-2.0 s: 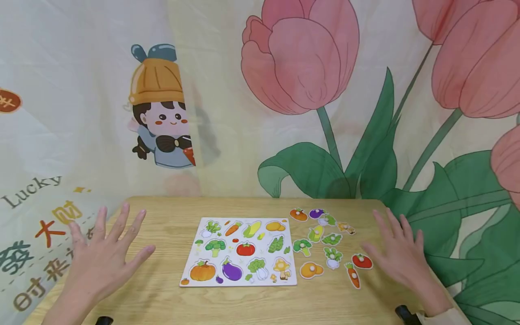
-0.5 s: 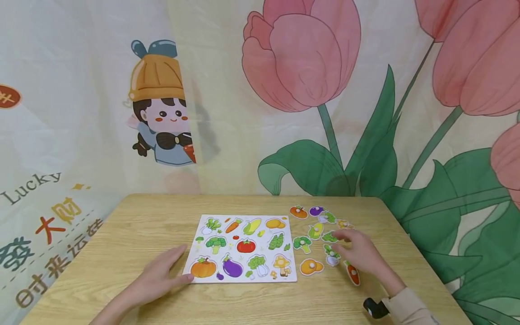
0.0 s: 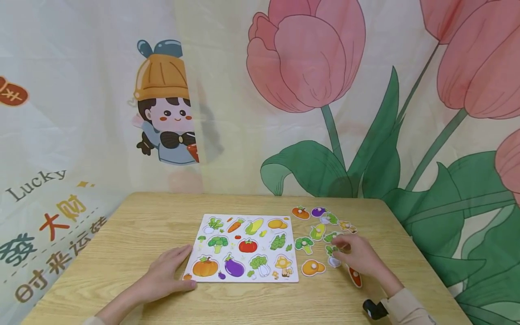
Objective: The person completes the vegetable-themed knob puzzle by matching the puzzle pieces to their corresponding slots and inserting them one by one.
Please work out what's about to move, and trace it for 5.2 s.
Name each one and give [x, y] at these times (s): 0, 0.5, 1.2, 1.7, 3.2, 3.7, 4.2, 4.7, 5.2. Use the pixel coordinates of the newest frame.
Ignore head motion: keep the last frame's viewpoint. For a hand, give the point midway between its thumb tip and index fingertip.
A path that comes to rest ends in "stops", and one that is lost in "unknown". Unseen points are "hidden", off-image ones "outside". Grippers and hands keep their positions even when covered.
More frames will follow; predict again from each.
white radish puzzle piece: [333, 256] [333, 256] [333, 257] [316, 244] [234, 230] [223, 225] [216, 226] [212, 226] [211, 226]
right hand: [316, 245] [318, 249] [318, 253] [303, 241] [225, 227] [215, 221] [208, 223] [204, 224] [202, 222]

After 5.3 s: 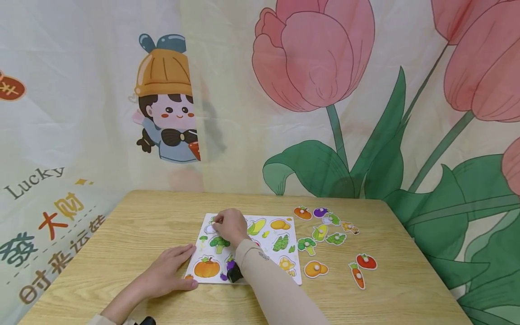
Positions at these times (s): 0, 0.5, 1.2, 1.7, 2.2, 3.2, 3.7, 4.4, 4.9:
right hand: [202, 222] [202, 222] [202, 223] [212, 216] [251, 213] [323, 236] [341, 262] [341, 270] [340, 271]

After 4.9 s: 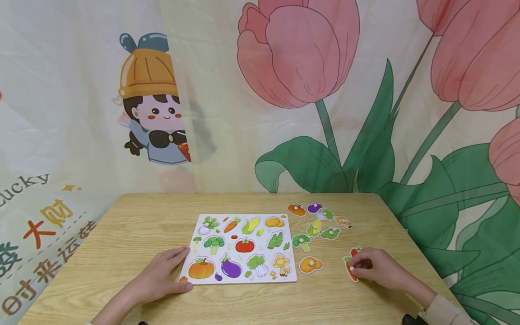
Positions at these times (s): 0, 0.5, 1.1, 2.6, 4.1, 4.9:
orange carrot puzzle piece: [351, 269] [340, 262] [289, 240] [231, 227] stops
right hand: [334, 266] [324, 259] [275, 238] [220, 222] [216, 225] [217, 225]

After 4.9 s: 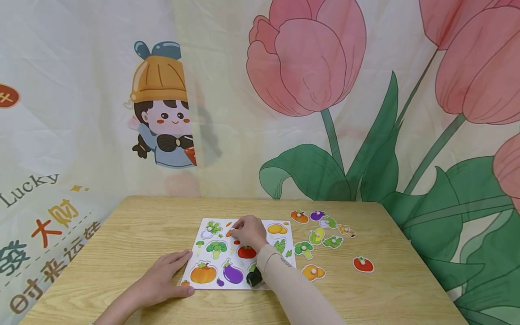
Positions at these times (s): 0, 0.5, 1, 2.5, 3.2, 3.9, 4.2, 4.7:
yellow-green corn puzzle piece: [317, 236] [317, 236] [317, 236] [317, 236] [316, 236] [315, 234] [309, 232] [291, 231]
right hand: [220, 229] [221, 229] [236, 221] [305, 229] [303, 233] [303, 229] [297, 228] [280, 228]

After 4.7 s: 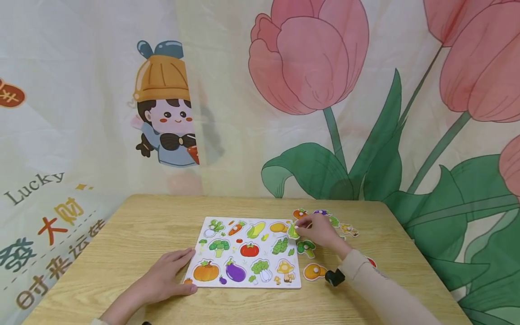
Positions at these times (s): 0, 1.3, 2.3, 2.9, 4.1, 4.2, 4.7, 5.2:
yellow-green corn puzzle piece: [293, 230] [256, 230] stops
right hand: [282, 227] [247, 225] [244, 226] [243, 227] [254, 216] [259, 215] [285, 231] [299, 256]

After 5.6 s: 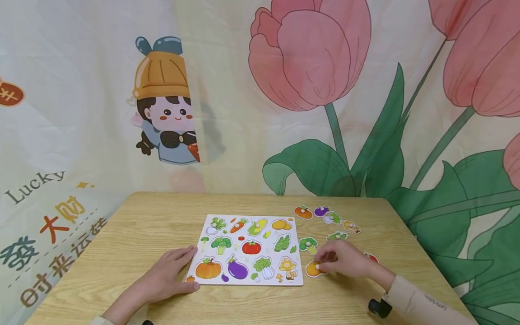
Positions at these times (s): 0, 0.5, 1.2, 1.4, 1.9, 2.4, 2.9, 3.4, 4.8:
orange-brown potato puzzle piece: [316, 268] [316, 268] [311, 261] [305, 252] [291, 229] [282, 224] stops
right hand: [302, 262] [302, 264] [299, 258] [292, 251] [278, 230] [270, 222] [267, 221] [267, 222] [272, 221]

